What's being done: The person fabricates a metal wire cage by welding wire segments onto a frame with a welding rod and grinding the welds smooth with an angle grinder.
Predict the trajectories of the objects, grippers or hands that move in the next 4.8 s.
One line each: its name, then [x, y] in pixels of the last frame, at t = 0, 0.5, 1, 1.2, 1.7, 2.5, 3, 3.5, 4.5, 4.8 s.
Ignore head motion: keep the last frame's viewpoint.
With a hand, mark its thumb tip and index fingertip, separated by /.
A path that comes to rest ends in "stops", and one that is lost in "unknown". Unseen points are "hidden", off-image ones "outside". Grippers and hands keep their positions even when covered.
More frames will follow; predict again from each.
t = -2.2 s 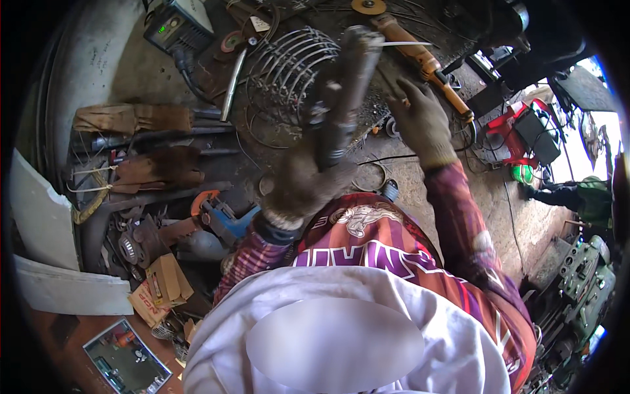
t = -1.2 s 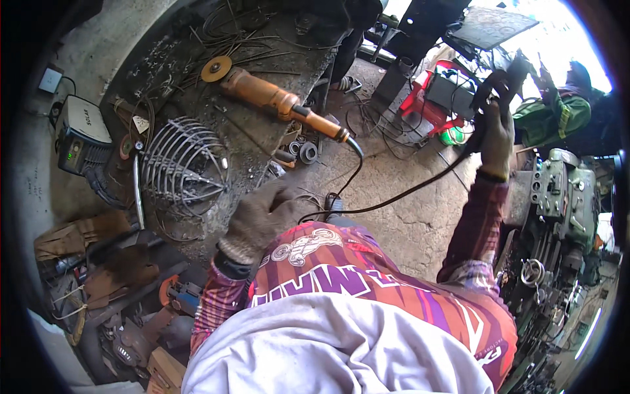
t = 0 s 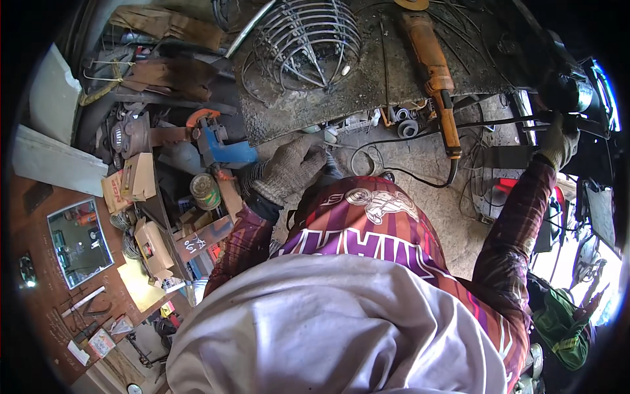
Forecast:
orange angle grinder: [433, 61] [433, 61] [423, 58] [421, 58] [420, 56] [301, 135] [277, 142] [281, 142] [265, 131] [273, 134]
left hand: [322, 156]/[321, 140] [275, 122]/[267, 107] [286, 94]/[275, 84] [288, 90]/[277, 85] [266, 100]/[262, 94] [345, 179]/[365, 155] [311, 183]/[338, 166] [304, 181]/[334, 158] [297, 175]/[328, 151] [301, 175]/[330, 152]
right hand: [556, 110]/[568, 122] [457, 115]/[444, 116] [435, 115]/[430, 114] [430, 114]/[427, 113] [428, 110]/[427, 112] [340, 241]/[360, 216] [306, 244]/[334, 217] [309, 241]/[338, 218] [294, 226]/[323, 200] [302, 231]/[331, 207]

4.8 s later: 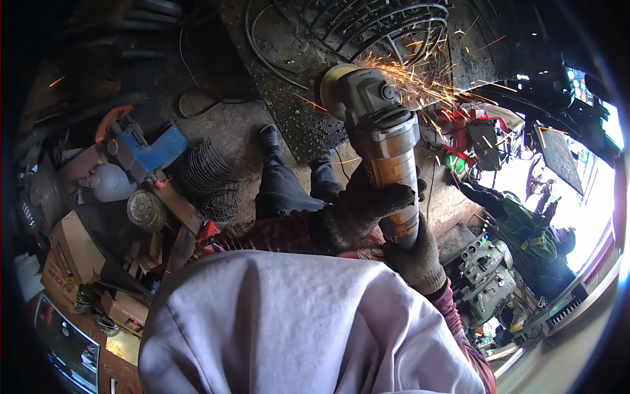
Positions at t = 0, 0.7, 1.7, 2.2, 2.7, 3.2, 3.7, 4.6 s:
orange angle grinder: [389, 156] [387, 157] [386, 155] [382, 154] [384, 155] [379, 159] [450, 164] [478, 81]
left hand: [409, 197]/[404, 152] [406, 197]/[404, 153] [404, 197]/[404, 152] [401, 191]/[402, 150] [402, 190]/[406, 159] [395, 199]/[399, 155] [467, 220]/[462, 160] [477, 151]/[468, 125]
right hand: [379, 243]/[394, 206] [379, 243]/[393, 205] [378, 242]/[393, 202] [377, 241]/[387, 202] [379, 236]/[392, 198] [374, 243]/[393, 201] [400, 244]/[426, 218] [467, 152]/[466, 143]

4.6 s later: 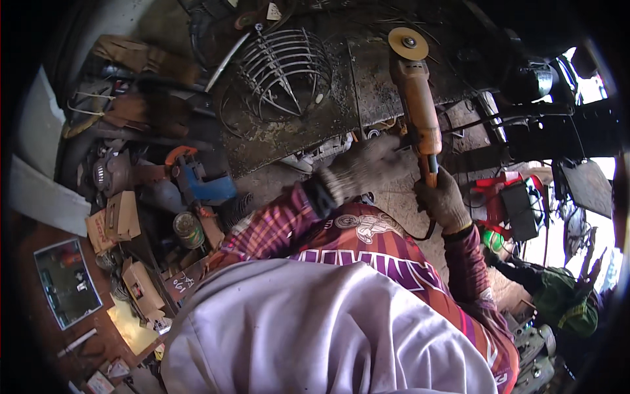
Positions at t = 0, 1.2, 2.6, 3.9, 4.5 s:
orange angle grinder: [420, 110] [407, 70] stops
curved metal wire segment: [222, 113] [222, 113] [222, 113] [198, 119] hidden
left hand: [409, 175]/[404, 154] [279, 174]/[270, 155] [238, 155]/[234, 143] [200, 130]/[202, 121] [287, 140]/[291, 118]
right hand: [415, 185]/[419, 178] [449, 113]/[467, 100] [376, 91]/[385, 82] [353, 125]/[364, 108] [337, 139]/[335, 131]

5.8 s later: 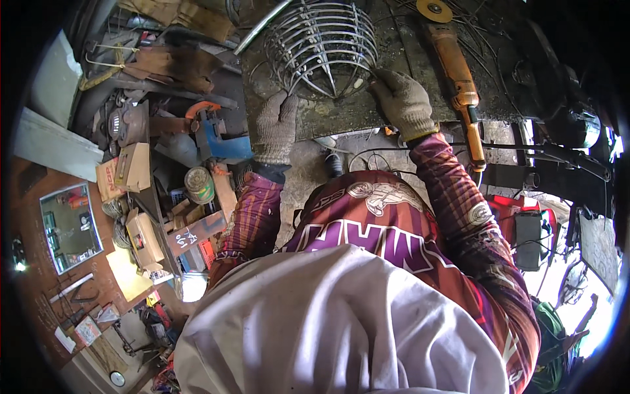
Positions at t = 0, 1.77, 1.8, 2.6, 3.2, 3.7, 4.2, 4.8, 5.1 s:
right hand: [375, 83]/[377, 72] [383, 77]/[385, 71] [383, 78]/[385, 72] [379, 79]/[381, 72] [379, 80]/[380, 70] [378, 80]/[380, 71] [379, 79]/[381, 70] [379, 79]/[381, 71] [386, 79]/[393, 61]

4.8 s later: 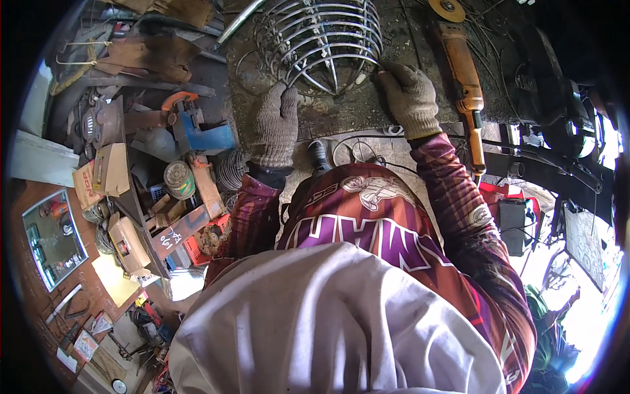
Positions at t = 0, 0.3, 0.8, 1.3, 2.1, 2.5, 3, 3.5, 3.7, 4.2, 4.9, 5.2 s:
right hand: [381, 75]/[383, 65] [389, 75]/[398, 56] [387, 124]/[387, 108] [385, 121]/[382, 107] [390, 113]/[390, 100] [399, 91]/[403, 79] [380, 78]/[381, 71] [377, 77]/[381, 71] [378, 75]/[383, 71] [379, 75]/[385, 69] [380, 76]/[388, 74] [379, 75]/[388, 74]

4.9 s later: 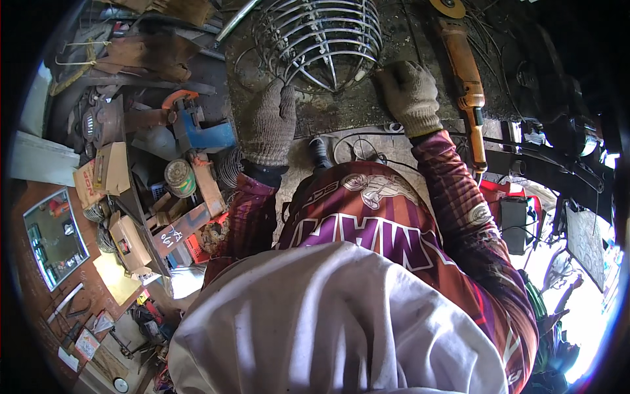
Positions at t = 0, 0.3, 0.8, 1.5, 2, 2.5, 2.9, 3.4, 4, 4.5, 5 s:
left hand: [290, 89]/[281, 82] [289, 90]/[279, 82] [290, 88]/[282, 83] [289, 88]/[277, 83] [289, 88]/[277, 82] [292, 87]/[280, 81] [292, 88]/[281, 82] [293, 86]/[282, 80] [272, 94]/[265, 87] [275, 79]/[266, 74] [298, 62]/[288, 59]
right hand: [380, 73]/[388, 71] [379, 72]/[388, 71] [378, 72]/[387, 70] [390, 128]/[396, 108] [390, 125]/[393, 108] [392, 123]/[393, 109] [392, 124]/[393, 109] [411, 129]/[419, 106] [547, 160]/[554, 166] [550, 145]/[553, 155] [541, 149]/[540, 150]

